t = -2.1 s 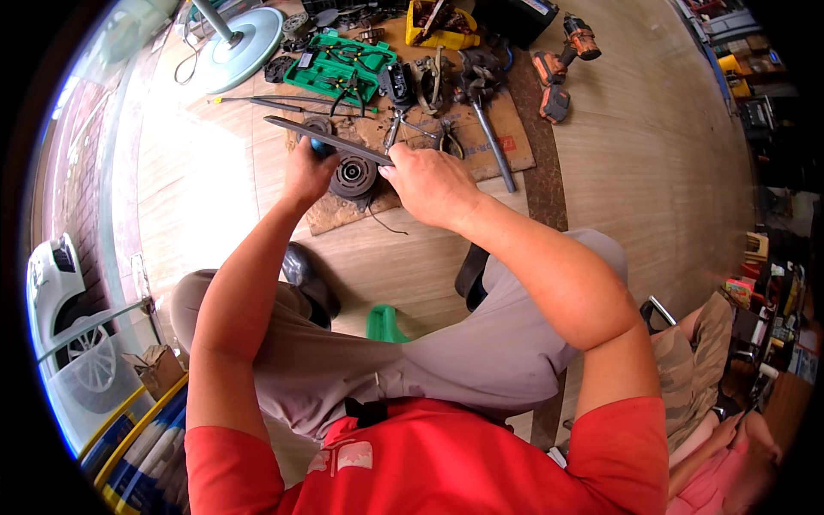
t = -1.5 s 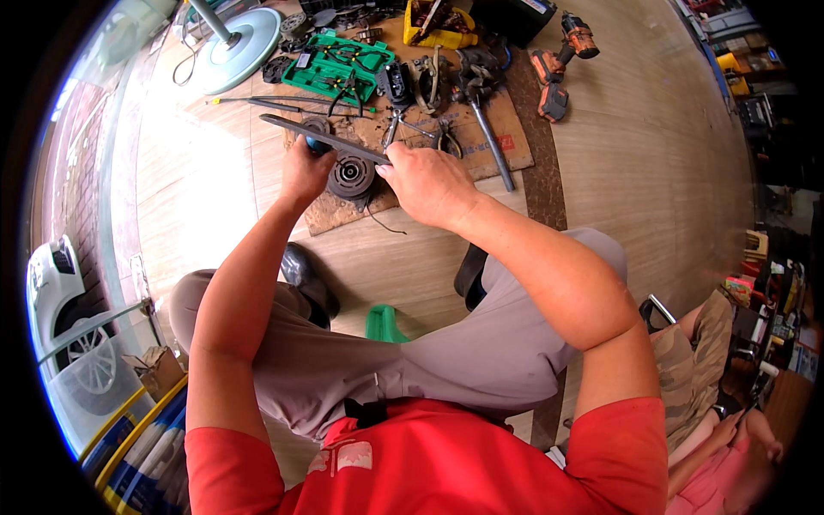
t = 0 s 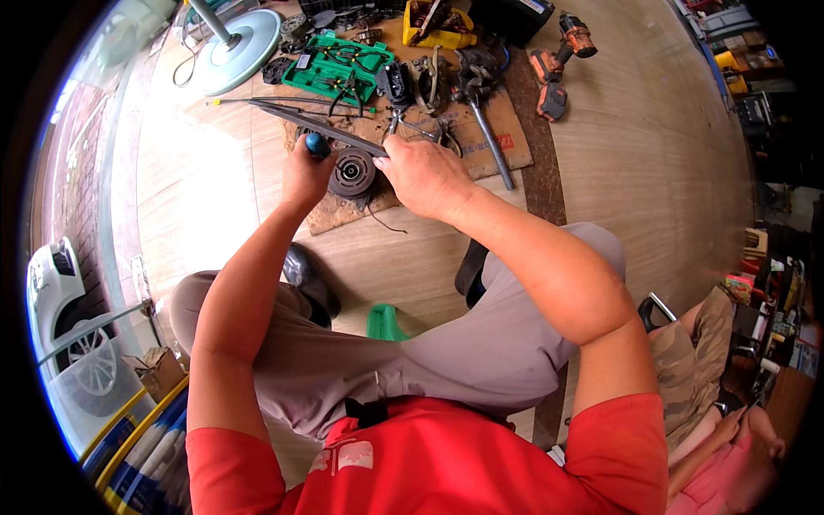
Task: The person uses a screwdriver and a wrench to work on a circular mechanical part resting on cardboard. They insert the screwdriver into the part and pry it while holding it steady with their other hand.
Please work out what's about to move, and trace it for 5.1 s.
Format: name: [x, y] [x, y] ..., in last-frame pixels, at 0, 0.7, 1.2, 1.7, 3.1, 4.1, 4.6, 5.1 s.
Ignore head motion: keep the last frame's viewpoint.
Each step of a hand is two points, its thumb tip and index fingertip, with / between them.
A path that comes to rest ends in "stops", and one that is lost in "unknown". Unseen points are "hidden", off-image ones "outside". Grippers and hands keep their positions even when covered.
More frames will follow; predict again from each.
blue-handled screwdriver: [318, 147] [319, 146] [316, 143] [323, 141] [329, 146] [330, 146] [333, 151] [336, 145]
long flat dark metal bar: [330, 133] [321, 132] [334, 121] [338, 122] [339, 135] [358, 137] [338, 137] [348, 137]
left hand: [336, 153]/[321, 143] [338, 152]/[324, 146] [334, 149]/[320, 143] [339, 149]/[326, 140] [346, 152]/[334, 140] stops
right hand: [379, 163]/[398, 160] [380, 165]/[395, 163] [385, 152]/[402, 151] [390, 153]/[405, 151] [391, 162]/[405, 160] [401, 164]/[410, 165] [388, 167]/[404, 164] [395, 166]/[410, 164]

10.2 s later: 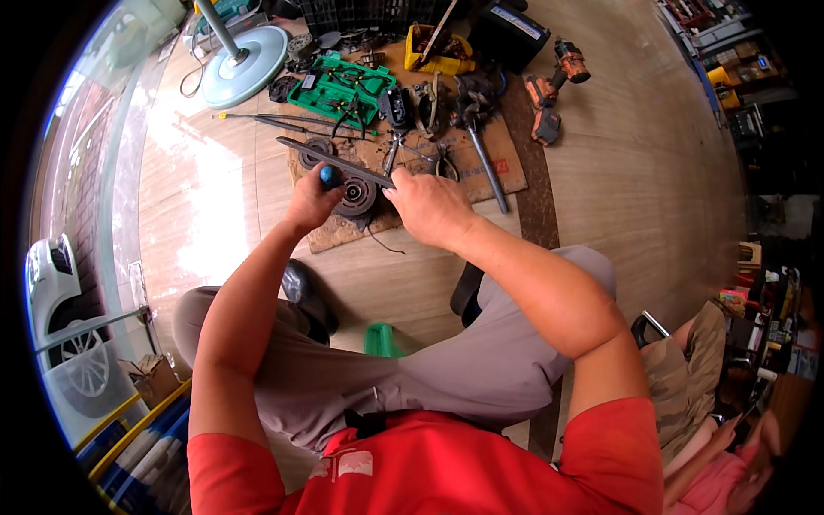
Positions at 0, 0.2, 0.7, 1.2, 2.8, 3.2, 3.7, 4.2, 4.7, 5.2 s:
long flat dark metal bar: [341, 164] [340, 163] [332, 165] [324, 165] [328, 160] [330, 171] [339, 165] [338, 162] [332, 160] [330, 165]

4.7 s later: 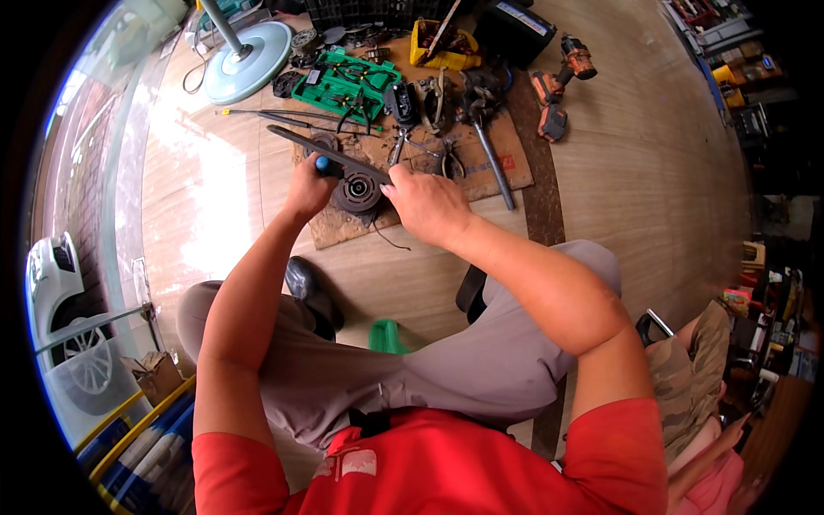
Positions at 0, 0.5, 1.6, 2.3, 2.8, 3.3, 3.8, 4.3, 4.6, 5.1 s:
blue-handled screwdriver: [326, 166] [324, 166] [329, 162] [330, 160] [334, 158] [338, 154] [337, 158] stops
long flat dark metal bar: [336, 156] [334, 160] [339, 155] [344, 154] [339, 147] [343, 138] [347, 149] [351, 152] stops
left hand: [333, 177]/[336, 165] [334, 176]/[337, 161] [335, 175]/[339, 158] [338, 171]/[340, 157] [344, 170]/[344, 156] [351, 166]/[344, 152] stops
right hand: [387, 190]/[403, 187] [386, 187]/[403, 186] [390, 184]/[406, 183] [394, 180]/[409, 180] [391, 179]/[406, 178] [398, 174]/[414, 172] [400, 182]/[415, 180] stops

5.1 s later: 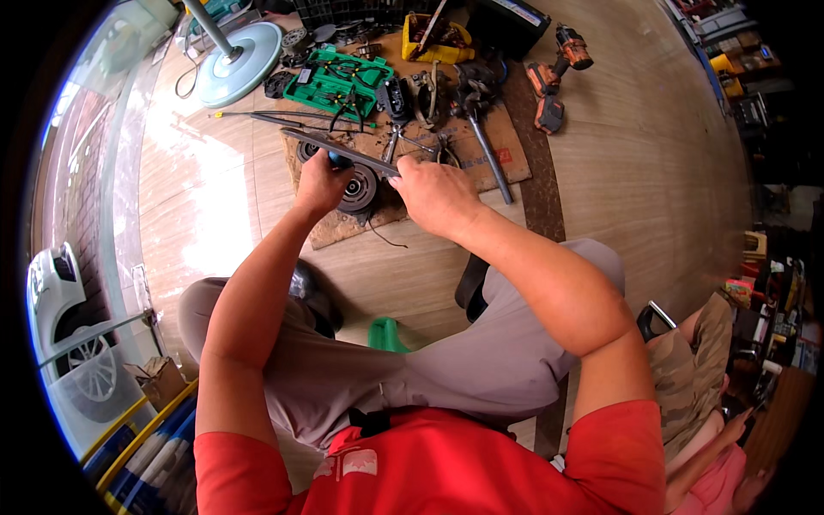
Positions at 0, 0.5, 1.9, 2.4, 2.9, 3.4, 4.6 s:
blue-handled screwdriver: [337, 158] [339, 161] [341, 165] [341, 164] [344, 163] [331, 174] [354, 170]
left hand: [352, 167]/[342, 155] [351, 170]/[343, 157] [350, 178]/[349, 160] [349, 177]/[349, 160] [352, 176]/[351, 159] [338, 187]/[343, 171] [353, 185]/[357, 165]

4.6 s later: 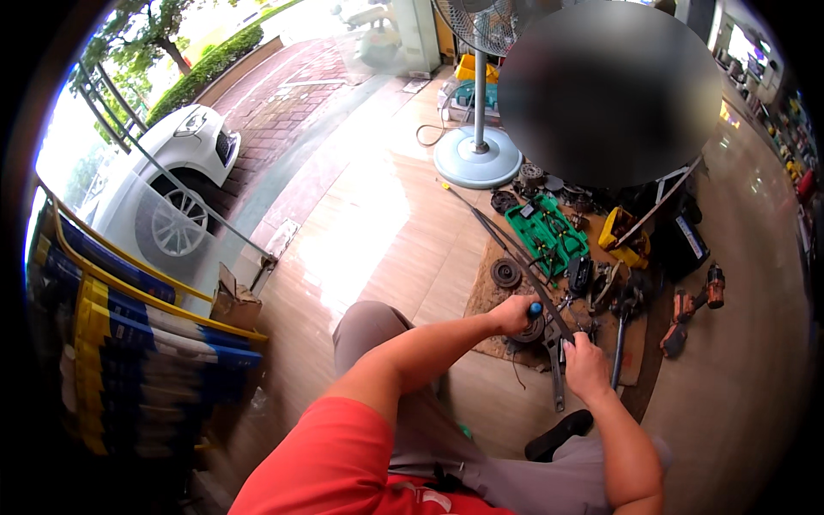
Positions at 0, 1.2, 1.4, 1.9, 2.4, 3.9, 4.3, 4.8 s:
blue-handled screwdriver: [534, 310] [531, 308] [530, 308] [528, 310] [532, 307] [530, 308] [540, 317] [563, 334]
long flat dark metal bar: [550, 305] [546, 309] [546, 308] [544, 313] [547, 308] [546, 312] [554, 311] [566, 292]
left hand: [527, 320]/[537, 308] [534, 323]/[531, 311] [535, 323]/[534, 310] [534, 323]/[535, 312] [534, 323]/[536, 307] [532, 321]/[533, 312] [540, 327]/[542, 316] [564, 348]/[571, 332]

